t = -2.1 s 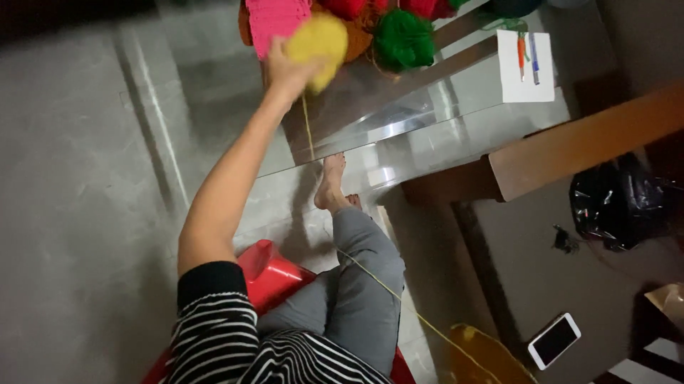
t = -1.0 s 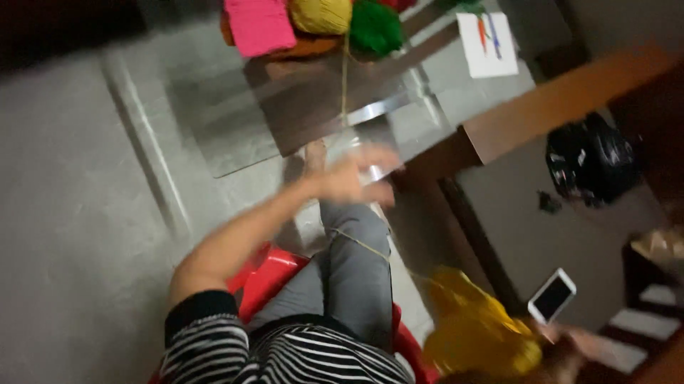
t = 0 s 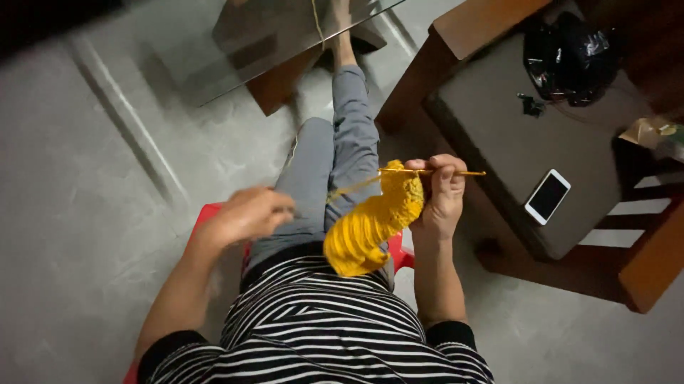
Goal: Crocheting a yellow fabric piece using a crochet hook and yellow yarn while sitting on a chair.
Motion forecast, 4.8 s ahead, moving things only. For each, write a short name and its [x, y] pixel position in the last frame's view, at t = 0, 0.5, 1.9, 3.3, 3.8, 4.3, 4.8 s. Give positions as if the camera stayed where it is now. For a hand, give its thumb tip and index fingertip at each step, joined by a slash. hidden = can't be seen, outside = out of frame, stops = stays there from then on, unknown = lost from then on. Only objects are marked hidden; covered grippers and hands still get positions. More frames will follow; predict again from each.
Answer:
yellow crocheted fabric piece: [374, 222] [357, 237] [371, 225] [351, 265] [344, 266] [336, 264] [336, 261]
gold crochet hook: [436, 172] [432, 191] [433, 192] [409, 241] [392, 231] [379, 237] [362, 229]
left hand: [292, 217]/[291, 210] [344, 195]/[354, 196] [212, 142]/[199, 126] [321, 230]/[302, 221] [338, 236]/[308, 160] [335, 229]/[308, 153] [338, 234]/[319, 165]
right hand: [450, 168]/[438, 161] [426, 188]/[412, 181] [423, 181]/[413, 174] [388, 245]/[375, 240] [374, 229]/[368, 218] [378, 242]/[362, 224] [366, 237]/[353, 228]

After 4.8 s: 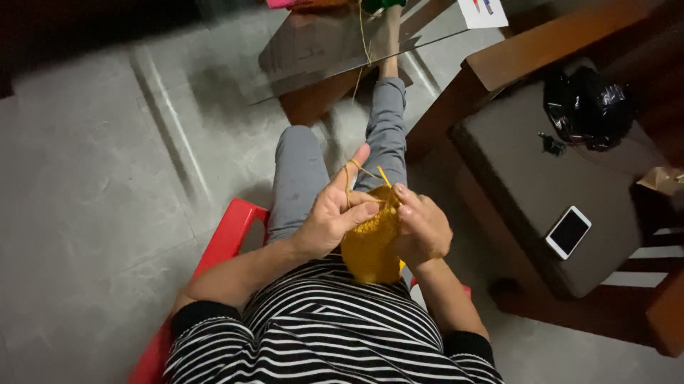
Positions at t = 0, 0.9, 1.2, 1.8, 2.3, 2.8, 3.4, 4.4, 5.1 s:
yellow crocheted fabric piece: [374, 239] [373, 248] [371, 247] [362, 247] [363, 240] [366, 243] [368, 235] [363, 241] [360, 244]
gold crochet hook: [404, 208] [442, 198] [441, 212] [403, 230] [441, 234] [423, 225] [392, 213] [428, 218] [399, 221]
left hand: [379, 212]/[365, 148] [377, 231]/[368, 141] [371, 225]/[366, 144] [379, 220]/[361, 140] [371, 209]/[363, 140] [375, 218]/[371, 154] [371, 216]/[365, 156] [377, 226]/[383, 171] [376, 219]/[368, 152]
right hand: [407, 216]/[396, 206] [460, 195]/[436, 194] [442, 214]/[426, 212] [390, 240]/[385, 224] [439, 240]/[429, 226] [427, 230]/[411, 219] [378, 217]/[378, 214] [432, 225]/[416, 215] [392, 229]/[379, 215]

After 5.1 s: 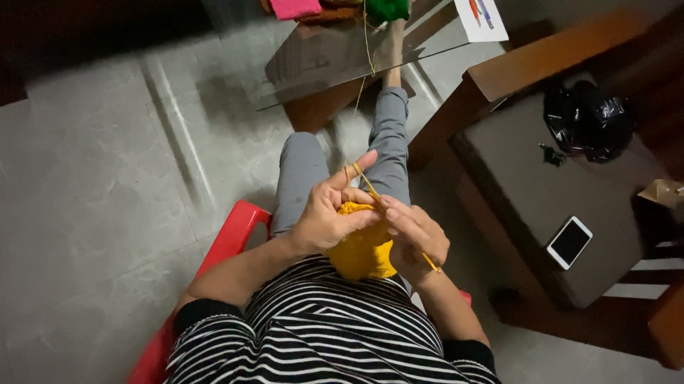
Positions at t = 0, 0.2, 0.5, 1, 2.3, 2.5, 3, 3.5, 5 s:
gold crochet hook: [400, 221] [391, 222] [433, 228] [443, 225] [431, 201] [432, 207] [425, 206] [421, 211] [454, 206]
left hand: [377, 220]/[370, 155] [379, 225]/[374, 161] [371, 217]/[364, 150] [359, 222]/[382, 179] [368, 222]/[381, 162] [362, 225]/[385, 171] [356, 225]/[390, 184] [380, 229]/[384, 165] [368, 217]/[370, 157]
right hand: [392, 229]/[380, 215] [381, 231]/[378, 227] [425, 231]/[414, 217] [451, 229]/[431, 217] [443, 200]/[421, 196] [441, 208]/[421, 202] [441, 205]/[421, 202] [429, 212]/[413, 202] [464, 206]/[443, 201]

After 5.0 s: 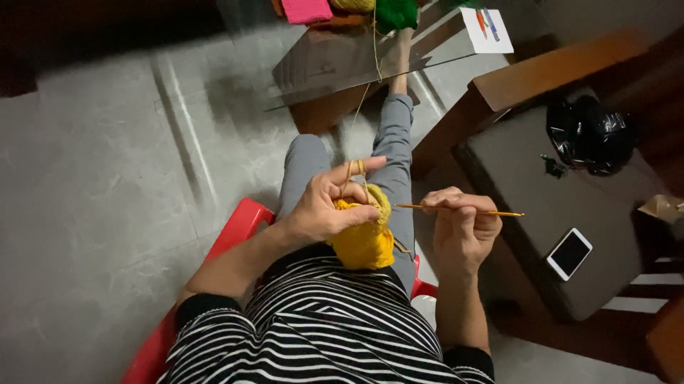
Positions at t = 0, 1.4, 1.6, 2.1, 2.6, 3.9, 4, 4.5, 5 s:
gold crochet hook: [460, 210] hidden hidden hidden [467, 212] [442, 195] [443, 196] [437, 199] [412, 213]
left hand: [375, 218]/[379, 159] [376, 212]/[384, 168] [374, 212]/[380, 166] [377, 213]/[383, 170] [378, 200]/[382, 180] [376, 201]/[379, 187] [375, 200]/[380, 186] [378, 202]/[383, 183] [377, 208]/[376, 161]
right hand: [469, 210]/[448, 205] [386, 207]/[386, 196] [416, 191]/[413, 197] [430, 193]/[423, 196] [494, 212]/[451, 206] [455, 188]/[434, 191] [455, 189]/[436, 191] [450, 198]/[431, 197] [407, 218]/[389, 199]

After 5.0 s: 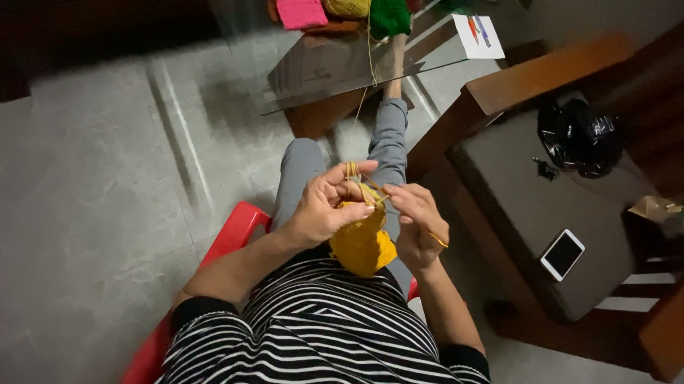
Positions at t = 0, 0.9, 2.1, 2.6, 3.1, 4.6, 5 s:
yellow crocheted fabric piece: [361, 237] [365, 239] [363, 234] [362, 235] [358, 234] [370, 240] [375, 241]
gold crochet hook: [408, 215] [420, 214] [405, 218] [416, 211] [415, 201] [433, 196] [438, 203]
left hand: [373, 211]/[372, 164] [377, 212]/[379, 185] [374, 213]/[354, 142] [371, 218]/[336, 130] [365, 209]/[328, 128] [311, 199]/[329, 180] [351, 208]/[334, 213]
right hand: [403, 220]/[386, 201] [431, 217]/[411, 212] [396, 215]/[383, 206] [424, 209]/[406, 202] [428, 196]/[407, 193] [438, 192]/[419, 199] [437, 198]/[416, 207]

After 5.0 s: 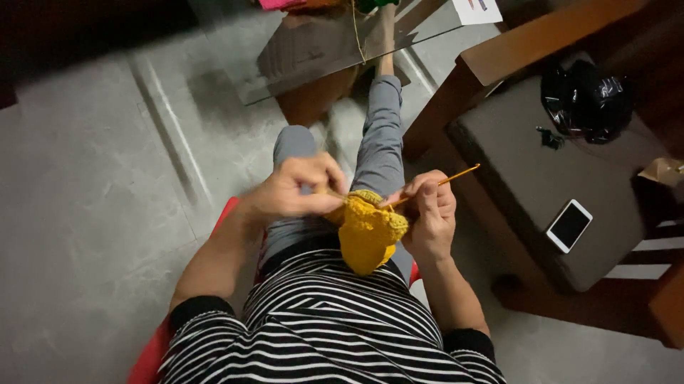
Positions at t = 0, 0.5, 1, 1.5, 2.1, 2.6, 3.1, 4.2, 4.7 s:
yellow crocheted fabric piece: [368, 230] [361, 232] [358, 234] [356, 242] [357, 235] [352, 237] [354, 235] [355, 226] [353, 214]
gold crochet hook: [433, 186] [420, 210] [388, 215] [411, 194] [423, 226] [396, 226] [393, 223] [418, 202] [393, 176]
left hand: [340, 198]/[323, 204] [366, 211]/[339, 132] [360, 208]/[338, 137] [375, 227]/[366, 145] [361, 212]/[368, 158] [369, 217]/[361, 146] [370, 215]/[361, 150] [371, 208]/[374, 159] [356, 170]/[362, 149]
right hand: [432, 181]/[410, 191] [413, 205]/[399, 188] [375, 205]/[370, 190] [423, 191]/[398, 192] [407, 225]/[397, 213] [384, 235]/[374, 217] [380, 233]/[370, 212] [398, 200]/[390, 194] [364, 202]/[371, 174]

